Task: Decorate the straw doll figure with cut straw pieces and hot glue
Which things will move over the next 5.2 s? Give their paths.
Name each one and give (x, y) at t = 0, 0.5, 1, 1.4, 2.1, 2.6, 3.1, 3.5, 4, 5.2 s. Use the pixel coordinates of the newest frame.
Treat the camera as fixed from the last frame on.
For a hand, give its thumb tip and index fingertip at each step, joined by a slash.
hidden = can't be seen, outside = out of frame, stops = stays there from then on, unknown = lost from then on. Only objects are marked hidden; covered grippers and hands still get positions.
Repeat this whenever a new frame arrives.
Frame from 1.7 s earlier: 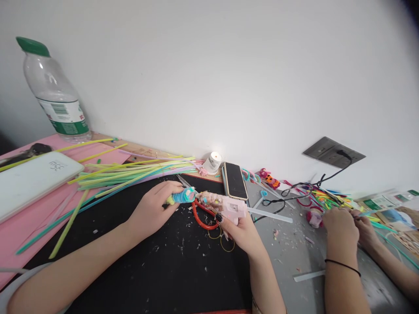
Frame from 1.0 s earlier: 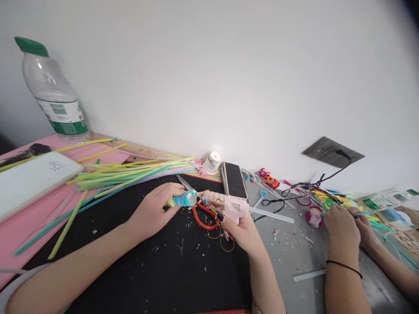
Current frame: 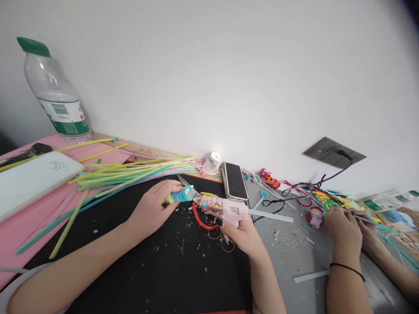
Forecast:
right hand: (220, 219)/(213, 208) (219, 219)/(213, 209) (219, 219)/(214, 211) (218, 219)/(217, 216) (218, 219)/(216, 213) (219, 221)/(214, 212) (220, 219)/(217, 217) (220, 219)/(216, 212) stops

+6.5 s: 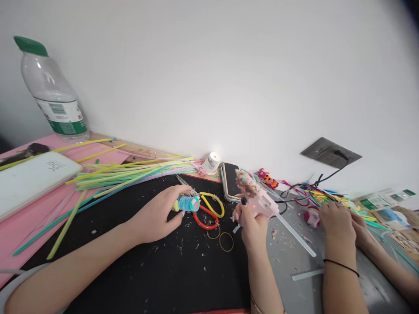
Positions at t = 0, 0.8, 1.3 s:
blue and yellow pipe-cleaner doll: (185, 204) (188, 213) (188, 206)
left hand: (181, 210)/(192, 190) (180, 213)/(192, 208) (180, 209)/(191, 201)

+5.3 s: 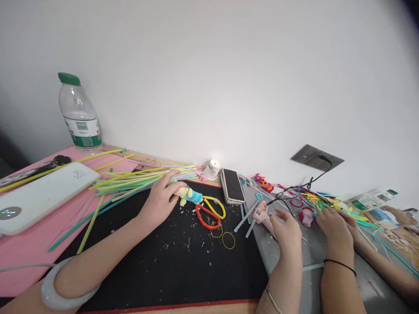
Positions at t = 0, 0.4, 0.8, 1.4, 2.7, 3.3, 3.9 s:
blue and yellow pipe-cleaner doll: (188, 194) (187, 196) (195, 182) (187, 189) (196, 189) (197, 190) (183, 203)
left hand: (176, 190)/(187, 187) (179, 193)/(191, 190) (171, 181)/(177, 168) (177, 188)/(185, 182) (175, 180)/(180, 182) (172, 177)/(176, 182) (167, 175)/(171, 177)
right hand: (273, 209)/(273, 209) (196, 206)/(192, 189) (193, 191)/(193, 183) (189, 201)/(188, 191) (202, 191)/(204, 195) (202, 191)/(204, 195) (185, 204)/(191, 190)

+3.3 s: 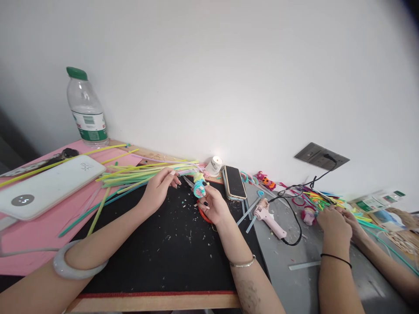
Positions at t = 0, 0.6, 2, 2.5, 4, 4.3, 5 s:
blue and yellow pipe-cleaner doll: (199, 185) (185, 197) (183, 200) stops
pale yellow pipe cleaner: hidden hidden hidden hidden (146, 164) (141, 144) (137, 149)
left hand: (174, 172)/(179, 176) (170, 169)/(174, 172) (164, 172)/(167, 171) (170, 168)/(174, 165) (168, 167)/(168, 176) (158, 160)/(158, 167) (153, 157)/(161, 160)
right hand: (203, 185)/(206, 190) (187, 198)/(193, 185) (202, 192)/(198, 189) stops

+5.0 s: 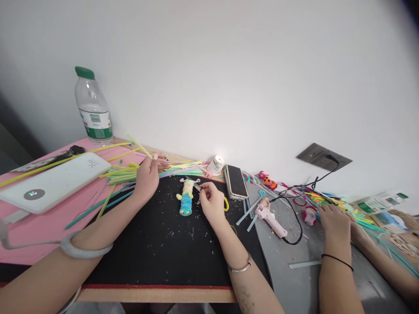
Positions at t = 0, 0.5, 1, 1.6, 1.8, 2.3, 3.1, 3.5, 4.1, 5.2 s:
pale yellow pipe cleaner: (141, 147) (129, 142) (126, 157) stops
lilac pipe cleaner: hidden hidden hidden hidden hidden (176, 153) (193, 149) (265, 131) (207, 177) (242, 203)
left hand: (158, 155)/(165, 158) (160, 155)/(157, 156) (173, 174)/(175, 172) (173, 172)/(173, 174) (174, 171)/(174, 175) (173, 170)/(174, 174) (175, 170)/(175, 173) (173, 171)/(174, 172) (173, 161)/(176, 164) (189, 177)/(185, 187)
right hand: (204, 190)/(200, 188) (204, 191)/(200, 188) (204, 191)/(200, 189) (205, 187)/(202, 185) (198, 177)/(194, 171) (192, 154)/(192, 152) (221, 137)/(216, 140) (302, 125)/(286, 127) (236, 173)/(230, 177) (201, 190)/(201, 188)

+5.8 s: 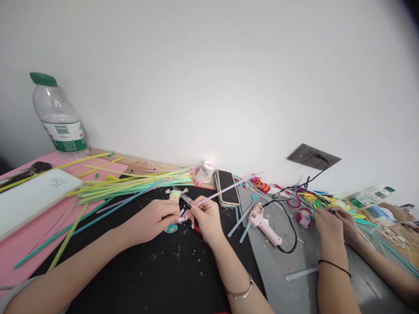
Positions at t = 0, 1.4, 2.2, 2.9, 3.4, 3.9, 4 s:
lilac pipe cleaner: (219, 193) (218, 198) (223, 199) (214, 201) stops
left hand: (179, 214)/(167, 225) (180, 217)/(176, 197) (178, 217)/(179, 198) (177, 207)/(181, 203) (176, 208)/(180, 209) stops

